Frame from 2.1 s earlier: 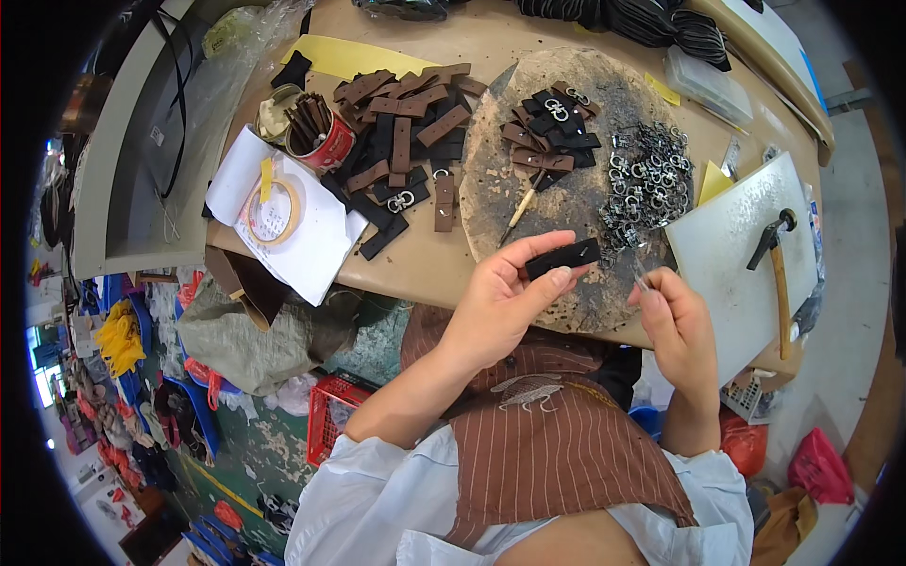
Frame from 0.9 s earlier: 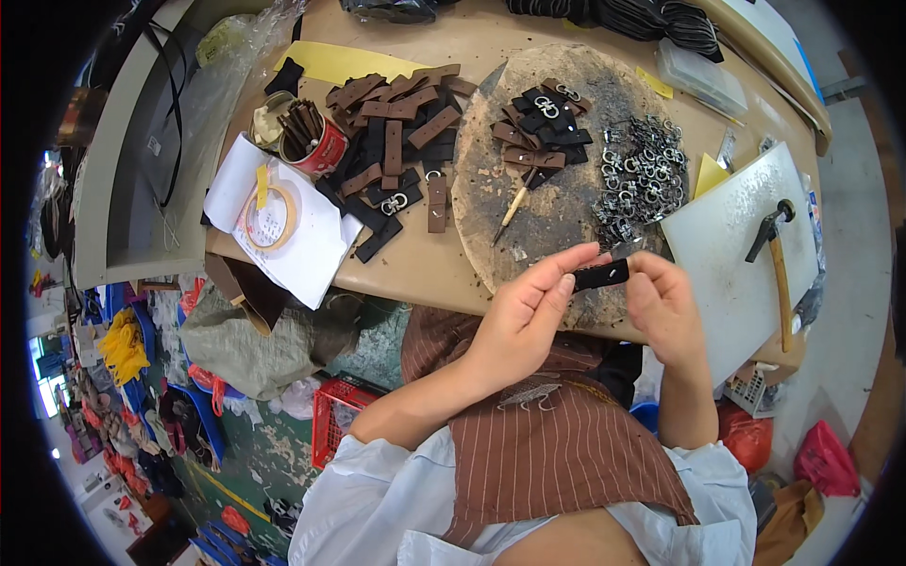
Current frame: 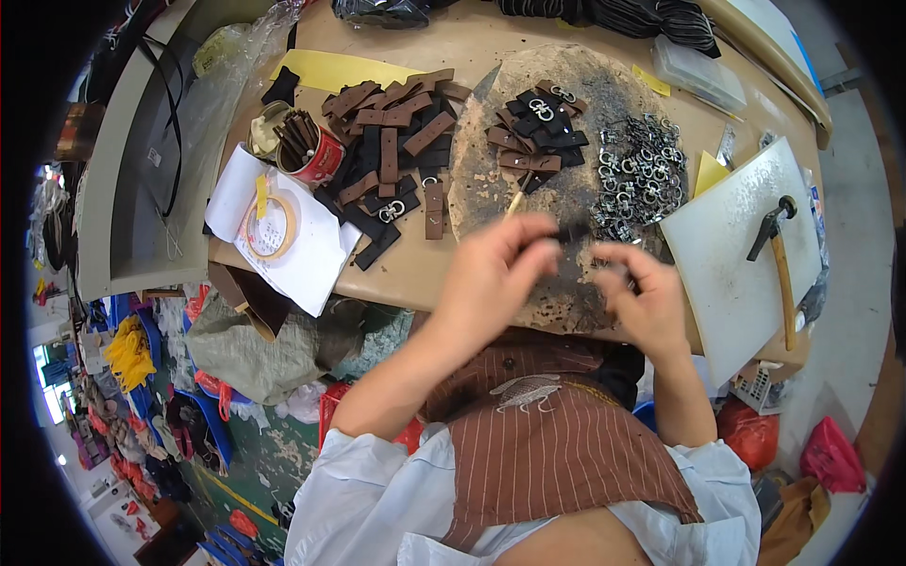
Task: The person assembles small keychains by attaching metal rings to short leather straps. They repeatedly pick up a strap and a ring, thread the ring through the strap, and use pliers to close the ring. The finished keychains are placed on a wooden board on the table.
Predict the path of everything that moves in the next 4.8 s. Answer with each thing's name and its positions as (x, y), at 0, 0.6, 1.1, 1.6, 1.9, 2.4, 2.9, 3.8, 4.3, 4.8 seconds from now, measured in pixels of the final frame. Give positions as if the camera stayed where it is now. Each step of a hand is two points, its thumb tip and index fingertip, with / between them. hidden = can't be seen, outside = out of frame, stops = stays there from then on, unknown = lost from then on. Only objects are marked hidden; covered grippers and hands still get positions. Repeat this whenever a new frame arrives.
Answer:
black leather strap: (566, 232) (507, 83) stops
black-handled snips: (631, 282) (666, 254) (653, 304) (645, 337) (635, 325) (645, 311) (640, 358) (679, 309) (667, 313) (652, 316)
metal swivel ring: hidden hidden (589, 295) (590, 332) (590, 299) (590, 310) (583, 353) (624, 323) (606, 310) (597, 315)
brown leather strap: (428, 133) (428, 133) (428, 133) (428, 133) (428, 133) (428, 133) (428, 133) (541, 217) (597, 283) (598, 296)
left hand: (552, 242)/(554, 227) (580, 248)/(591, 250) (585, 291)/(591, 271) (586, 320)/(584, 274) (582, 299)/(581, 257) (575, 306)/(580, 273) (574, 343)/(580, 310) (535, 211)/(540, 191) (584, 286)/(590, 253) (583, 309)/(592, 281)
right hand: (602, 272)/(607, 253) (636, 245)/(636, 231) (603, 308)/(609, 278) (597, 340)/(598, 317) (602, 299)/(607, 298) (600, 320)/(600, 285) (592, 355)/(594, 340) (626, 322)/(627, 278) (614, 313)/(619, 299) (602, 321)/(611, 310)

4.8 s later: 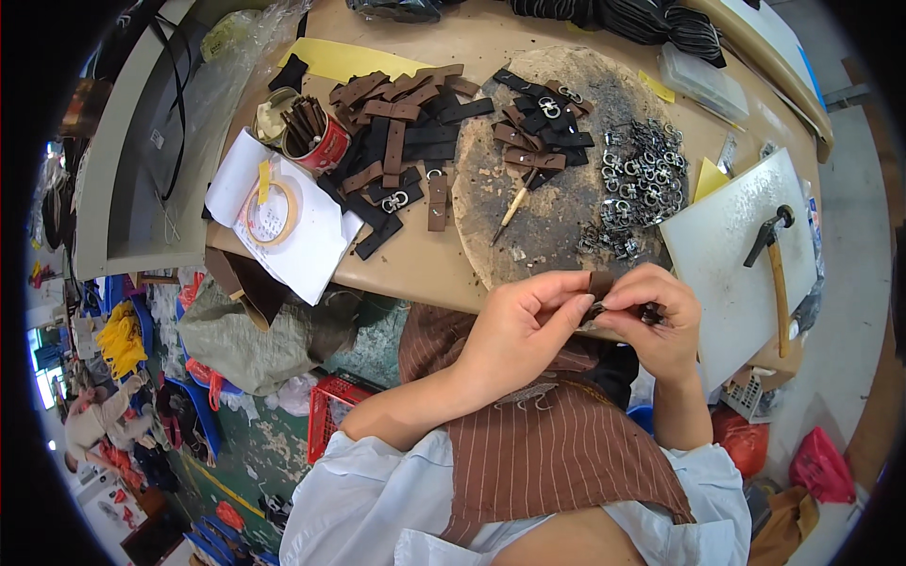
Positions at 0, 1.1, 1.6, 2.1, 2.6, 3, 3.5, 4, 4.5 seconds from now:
black-handled snips: (650, 313) (649, 288) (654, 297) (710, 318) (637, 291) (654, 288) (601, 297) (610, 314) (627, 282)
metal swivel ring: (596, 310) (587, 272) (592, 291) hidden hidden hidden hidden hidden hidden
brown leather strap: (597, 291) (584, 266) (596, 291) (568, 280) (571, 290) (565, 275) (557, 273) (589, 286) (579, 287)
left hand: (582, 304)/(592, 278) (584, 282)/(575, 246) (587, 304)/(583, 275) (579, 287)/(585, 254) (572, 295)/(585, 268) (565, 276)/(578, 246) (560, 276)/(578, 247) (570, 287)/(600, 264) (559, 282)/(573, 254)
right hand: (600, 317)/(610, 306) (607, 292)/(611, 267) (605, 306)/(613, 290) (681, 315)/(666, 273) (597, 302)/(613, 290) (631, 300)/(634, 298) (580, 305)/(596, 291) (615, 295)/(611, 341) (603, 276)/(602, 274)

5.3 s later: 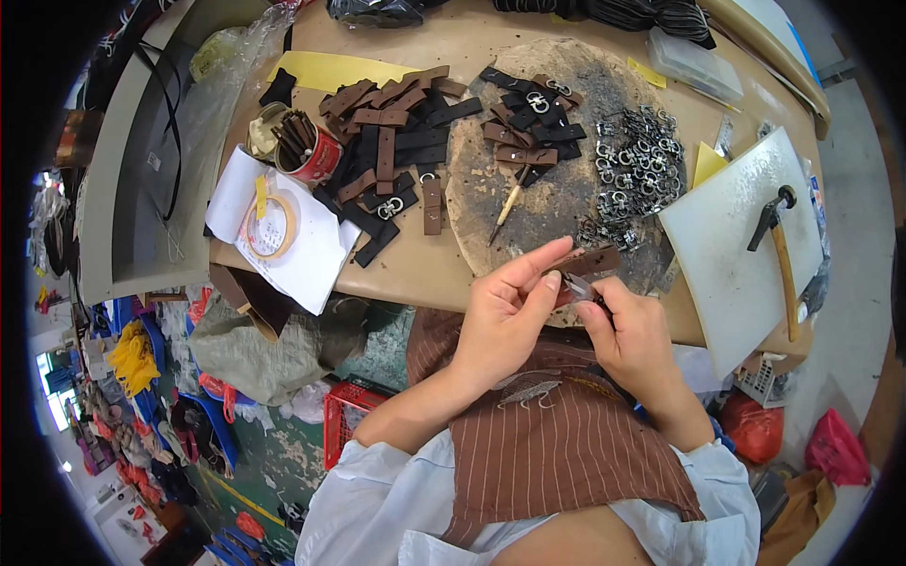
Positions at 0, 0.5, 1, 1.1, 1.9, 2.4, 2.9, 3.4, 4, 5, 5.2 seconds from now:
black-handled snips: (595, 296) (597, 311) (624, 265) (625, 260) (616, 293) (609, 236) (651, 299) (649, 333) (645, 331) (681, 317) (672, 275)
brown leather strap: (585, 263) (602, 284) (594, 271) (593, 271) (572, 292) (538, 114) stops
metal swivel ring: hidden hidden hidden hidden hidden hidden (591, 290) (582, 299) (588, 297) (639, 340) (624, 293)
left hand: (556, 275)/(567, 241) (563, 290)/(581, 263) (568, 287)/(580, 255) (567, 288)/(579, 257) (566, 304)/(572, 282) (551, 186)/(542, 154) (586, 294)/(597, 287) (591, 305)/(597, 303) (575, 303)/(577, 249) (526, 329)/(526, 297) (370, 250)/(368, 242)
right hand: (580, 309)/(592, 295) (601, 306)/(596, 342) (612, 275)/(598, 283) (616, 272)/(600, 278) (589, 294)/(601, 305) (609, 238)/(606, 215) (606, 309)/(600, 276) (595, 317)/(597, 296) (590, 326)/(600, 303) (640, 340)/(650, 337) (645, 285)/(648, 285)

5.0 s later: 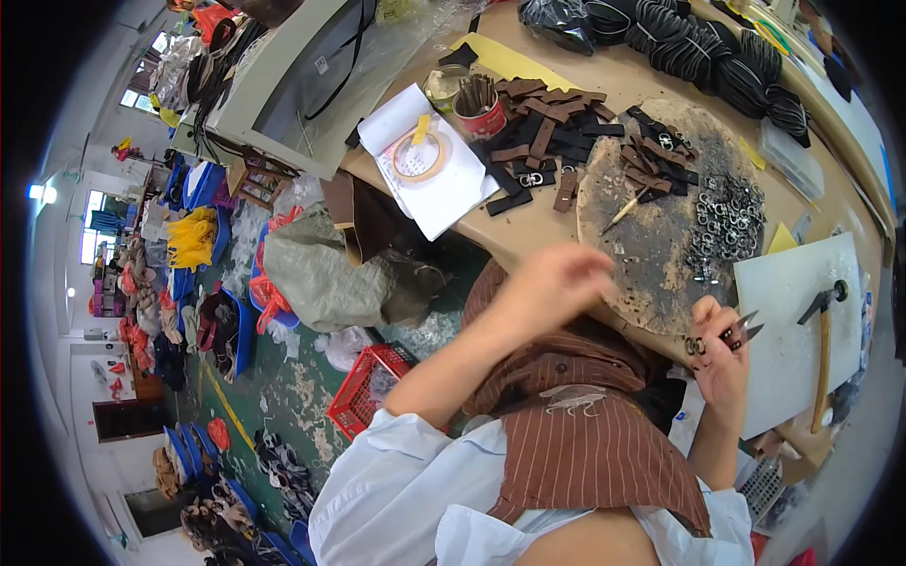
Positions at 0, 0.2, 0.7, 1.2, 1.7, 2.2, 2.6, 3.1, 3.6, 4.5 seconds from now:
black-handled snips: (733, 334) (733, 300) (709, 277) (712, 279) (702, 284) (696, 289) (695, 278) (685, 268) (689, 274) hidden
metal swivel ring: (695, 345) (693, 305) (671, 275) (659, 277) (651, 270) (650, 284) (651, 282) (646, 274) (646, 280) hidden
black leather strap: (510, 202) (509, 197) (517, 207) (650, 247) (649, 262) (647, 277) (646, 279) (643, 271) (645, 278) (641, 265)
left hand: (609, 305)/(616, 281) (498, 206)/(500, 199) (504, 221)/(517, 191) (636, 253)/(648, 229) (638, 275)/(646, 249) (636, 278)/(649, 268) (638, 286)/(649, 266) (634, 285)/(633, 249) (631, 290)/(638, 279) (618, 261)/(635, 249)
right hand: (697, 344)/(705, 347) (711, 301)/(712, 306) (679, 272)/(681, 256) (668, 285)/(676, 264) (652, 284)/(662, 269) (650, 294)/(660, 280) (651, 287)/(661, 264) (659, 270)/(656, 261) (655, 282)/(660, 274) (680, 279)/(674, 265)

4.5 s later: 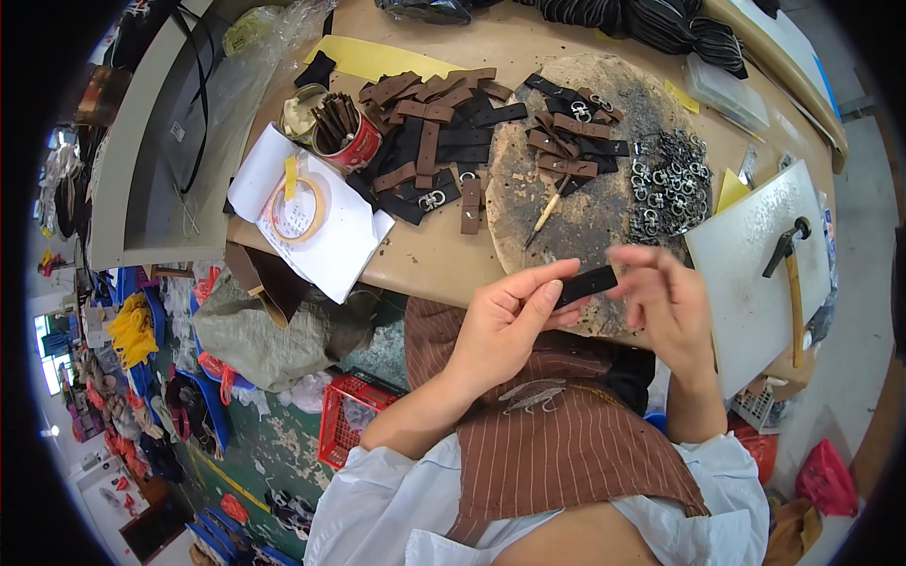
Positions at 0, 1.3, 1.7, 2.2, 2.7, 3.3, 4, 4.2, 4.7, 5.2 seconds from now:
black-handled snips: hidden (602, 304) (597, 307) (594, 318) (647, 314) (630, 317) (647, 243) (657, 242) (643, 316) (638, 330)
black leather strap: (585, 286) (591, 273) (597, 281) (607, 301) (588, 275) (592, 303) (582, 156) stops
left hand: (555, 290)/(573, 263) (560, 285)/(575, 253) (566, 295)/(582, 265) (572, 307)/(597, 284) (564, 291)/(581, 264) (568, 312)/(581, 294) (564, 154)/(556, 125) (563, 214)/(562, 195) (580, 300)/(580, 275) (585, 310)/(570, 279)
right hand: (634, 295)/(623, 274) (588, 322)/(604, 306) (585, 320)/(598, 303) (599, 318)/(605, 349) (621, 310)/(622, 316) (593, 309)/(610, 311) (642, 245)/(645, 220) (650, 242)/(648, 219) (599, 319)/(602, 287) (597, 318)/(604, 309)

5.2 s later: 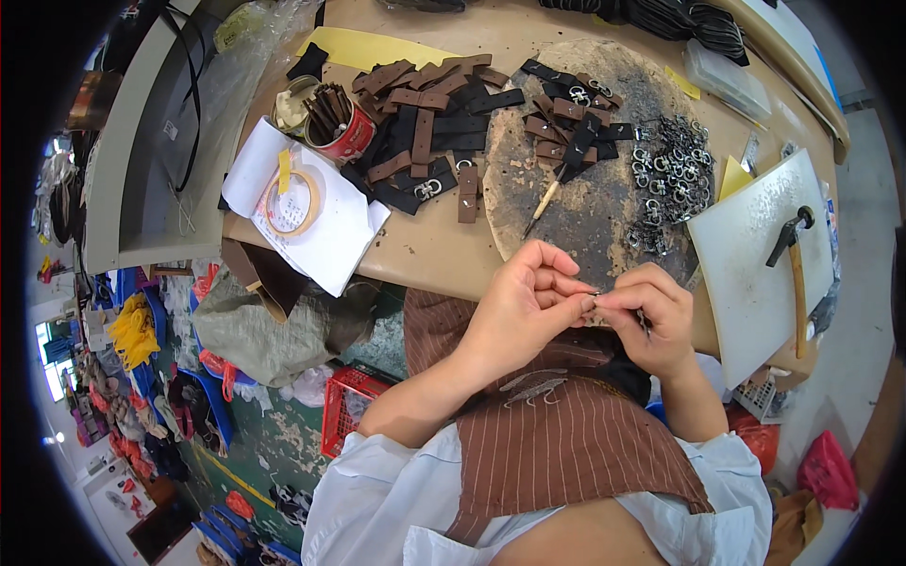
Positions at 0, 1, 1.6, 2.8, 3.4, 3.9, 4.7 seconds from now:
black-handled snips: (641, 320) (645, 356) (665, 291) (694, 291) (677, 291) (665, 297) (653, 268)
metal swivel ring: (592, 307) (584, 354) (616, 308) (635, 295) (612, 282) (610, 294) (598, 277)
brown leather strap with metal ring: (467, 194) (467, 194) (467, 199) (583, 185) stops
black leather strap: (497, 102) (497, 102) (497, 102) (567, 193) (607, 261) (604, 288) (608, 273)
left hand: (586, 299)/(570, 268) (578, 344)/(577, 276) (504, 219)/(484, 195) (549, 183)/(560, 170) (590, 282)/(599, 251) (594, 301)/(604, 270) (582, 283)/(580, 259)
right hand: (599, 307)/(606, 298) (595, 364)/(589, 334) (626, 298)/(631, 295) (635, 301)/(639, 278) (617, 296)/(626, 282) (613, 305)/(623, 282) (617, 274)/(608, 263)

